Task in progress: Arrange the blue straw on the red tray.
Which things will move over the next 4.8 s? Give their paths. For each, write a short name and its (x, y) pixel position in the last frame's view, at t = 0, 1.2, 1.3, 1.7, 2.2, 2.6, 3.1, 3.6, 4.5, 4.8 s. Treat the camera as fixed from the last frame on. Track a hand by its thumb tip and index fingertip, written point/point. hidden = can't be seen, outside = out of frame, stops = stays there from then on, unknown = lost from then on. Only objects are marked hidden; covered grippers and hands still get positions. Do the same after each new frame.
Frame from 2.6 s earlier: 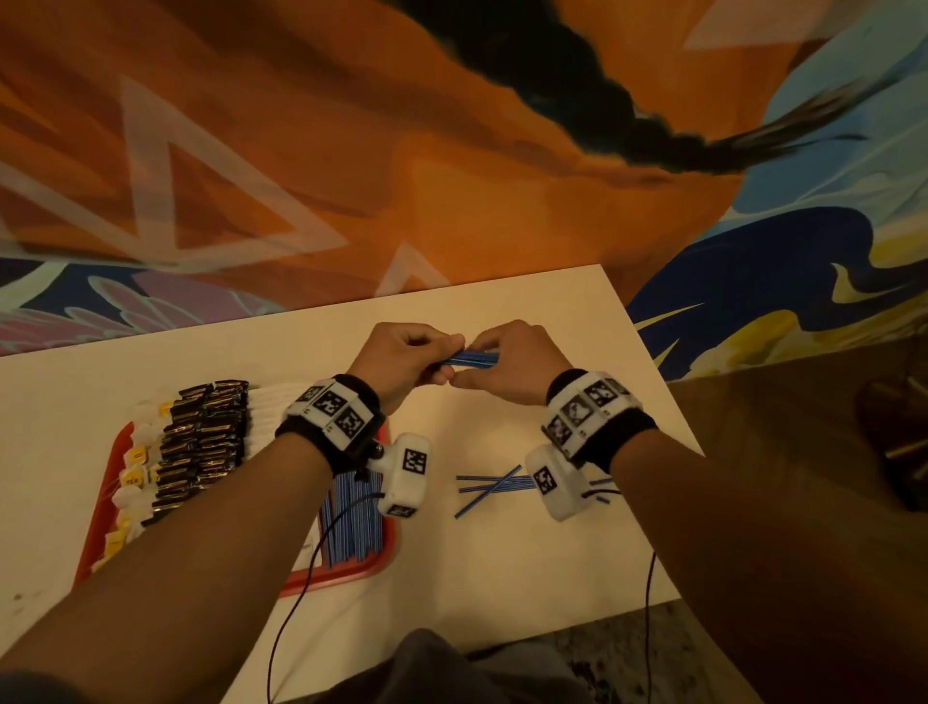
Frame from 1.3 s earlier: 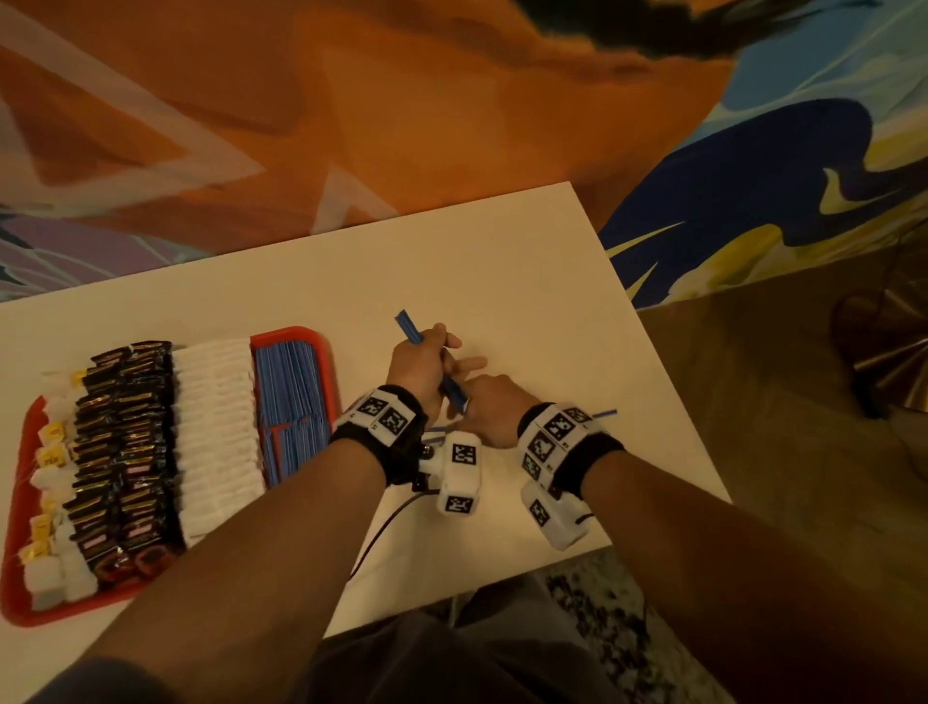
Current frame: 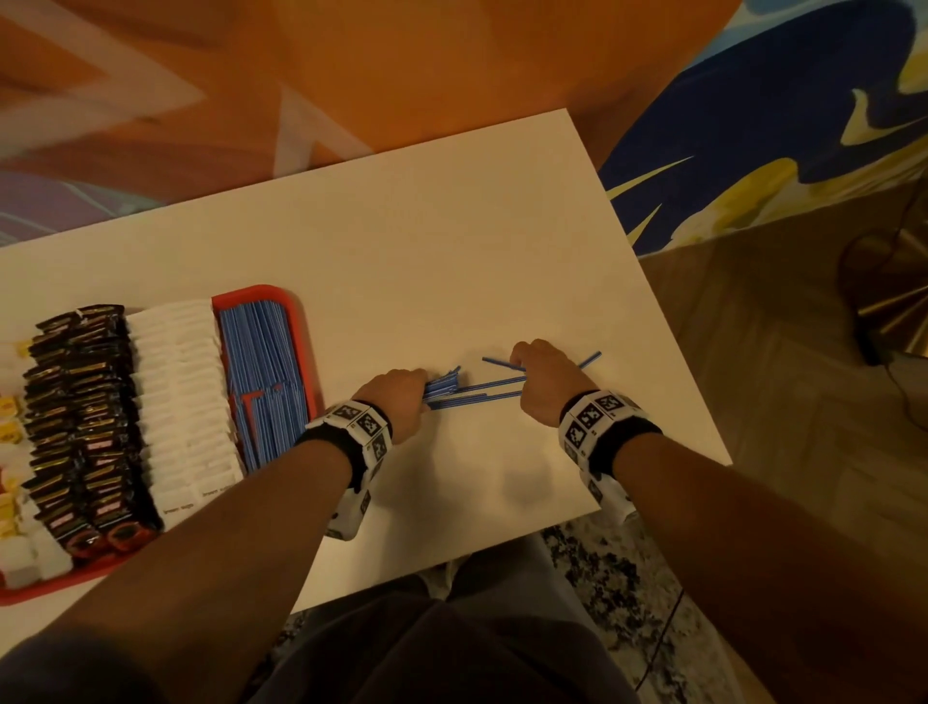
bundle of blue straws: (432, 386) (442, 391) (442, 393) (440, 394) (406, 391) (364, 360) (287, 319) (117, 298) (92, 298) (83, 298)
small bunch of loose blue straws: (515, 370) (564, 366) (564, 368) (534, 359) (454, 409) (436, 367) hidden hidden hidden hidden
left hand: (423, 404)/(422, 394) (430, 404)/(431, 390) (429, 406)/(431, 391) (415, 408)/(423, 392) (412, 404)/(400, 403) (377, 372)/(383, 380) (323, 275)/(329, 314) (123, 244)/(161, 280) (114, 302)/(120, 294) (91, 316)/(48, 240)
right hand: (533, 392)/(515, 371) (579, 382)/(578, 371) (580, 390)/(581, 373) (549, 375)/(545, 369) (467, 433)/(471, 414) (447, 387)/(453, 385) (327, 332)/(326, 348) (181, 319)/(167, 317) outside/(40, 285) (87, 346)/(92, 317)

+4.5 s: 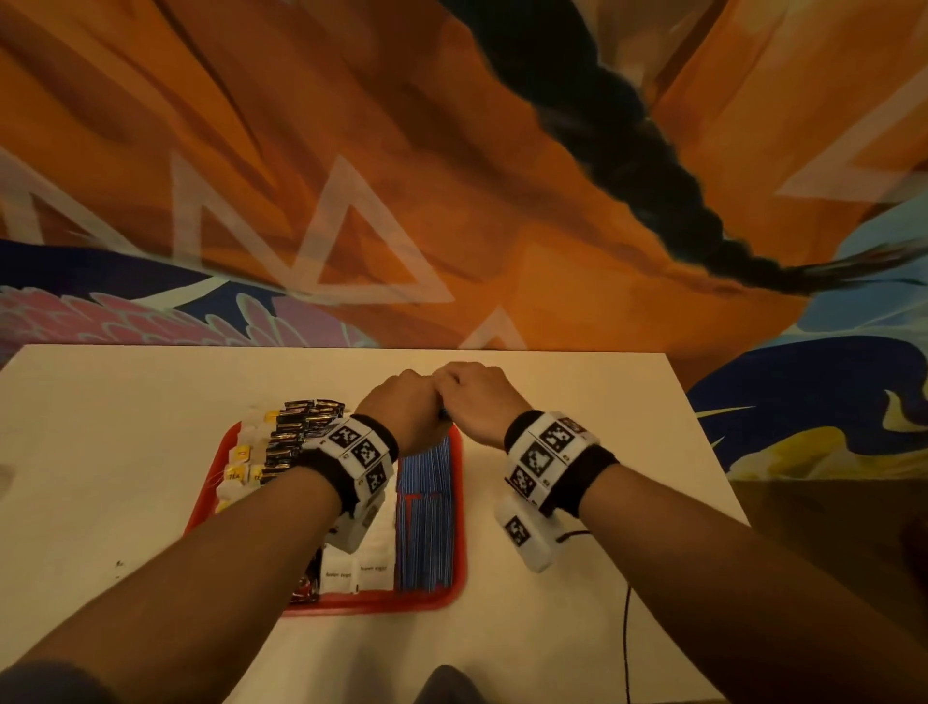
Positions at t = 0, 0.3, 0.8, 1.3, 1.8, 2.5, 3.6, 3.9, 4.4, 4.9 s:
bundle of blue straws: (441, 402) (438, 401) (436, 412) (434, 379) (437, 390) (419, 475) (429, 533) (425, 536) stops
left hand: (444, 407)/(436, 402) (429, 411)/(424, 367) (442, 429)/(438, 400) (429, 372)/(434, 370) (441, 385)/(442, 384) (431, 467)/(434, 474) (416, 534)/(402, 528) (410, 528)/(400, 517) (412, 558)/(416, 524) (416, 567)/(419, 519)
right hand: (439, 371)/(433, 390) (445, 427)/(444, 412) (453, 418)/(465, 410) (429, 398)/(438, 381) (432, 393)/(432, 388) (436, 514)/(446, 507) (444, 560)/(440, 549) (442, 549)/(439, 539) (426, 566)/(419, 524) (422, 574)/(429, 524)

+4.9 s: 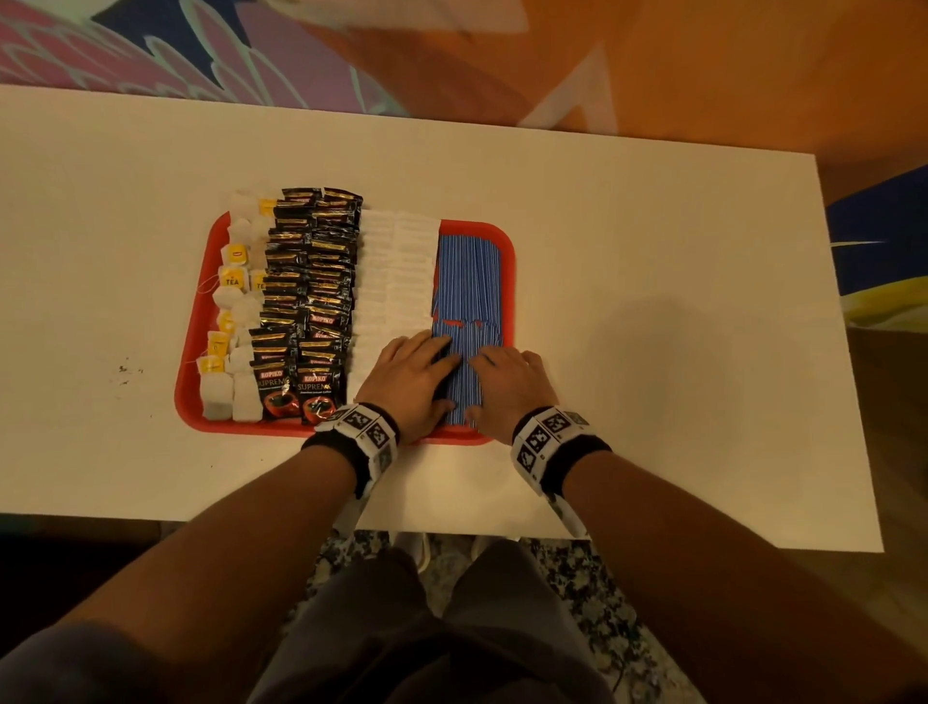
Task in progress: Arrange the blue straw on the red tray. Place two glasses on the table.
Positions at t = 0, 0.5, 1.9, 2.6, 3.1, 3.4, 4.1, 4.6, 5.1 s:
red tray with sachets and straws: (351, 322) (351, 322) (333, 291) (306, 211) (311, 204) (318, 205) (284, 142) stops
left hand: (455, 401)/(459, 349) (447, 400)/(451, 347) (132, 350)/(151, 358) (96, 250)/(119, 257) (103, 247)/(123, 244) (116, 249)/(133, 255) outside outside outside
right hand: (462, 410)/(471, 356) (468, 410)/(472, 361) (450, 358)/(461, 369) (402, 275)/(414, 282) (406, 260)/(417, 265) (408, 256)/(418, 258) (27, 225)/(6, 224) outside outside

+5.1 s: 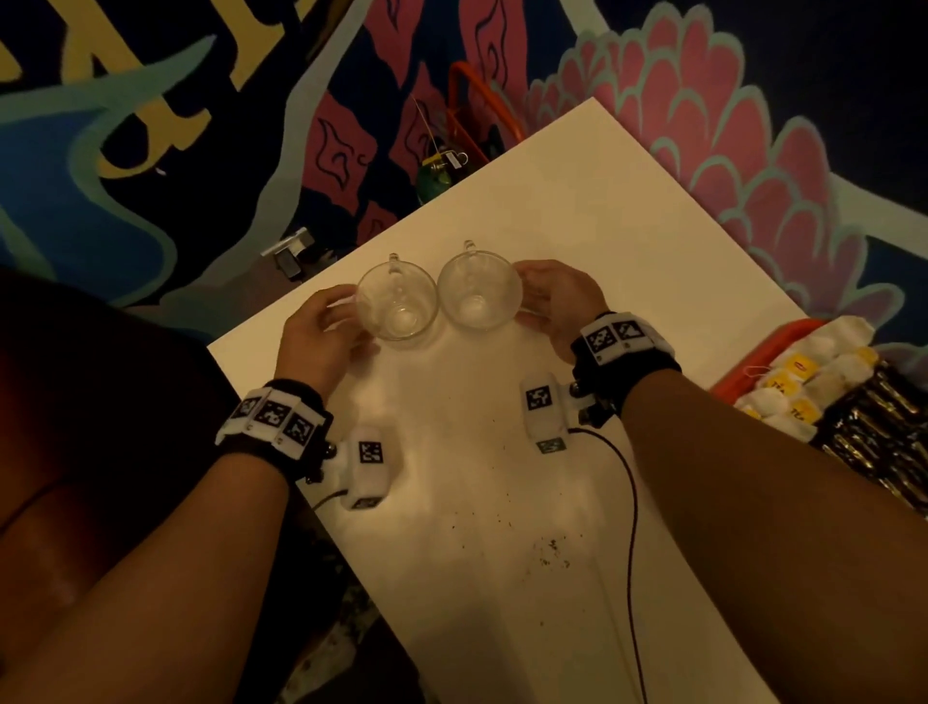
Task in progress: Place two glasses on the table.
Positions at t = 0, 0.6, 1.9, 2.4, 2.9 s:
clear glass cup with handle: (396, 300) (393, 305) (405, 346) (737, 512) outside
clear glass cup with handle: (480, 290) (479, 307) (508, 333) (867, 564) outside
left hand: (363, 322)/(361, 301) (349, 309)/(345, 272) (411, 394)/(431, 407) (664, 537)/(689, 566) outside
right hand: (529, 280)/(514, 278) (525, 293)/(517, 274) (502, 383)/(495, 389) (786, 585)/(780, 592) outside

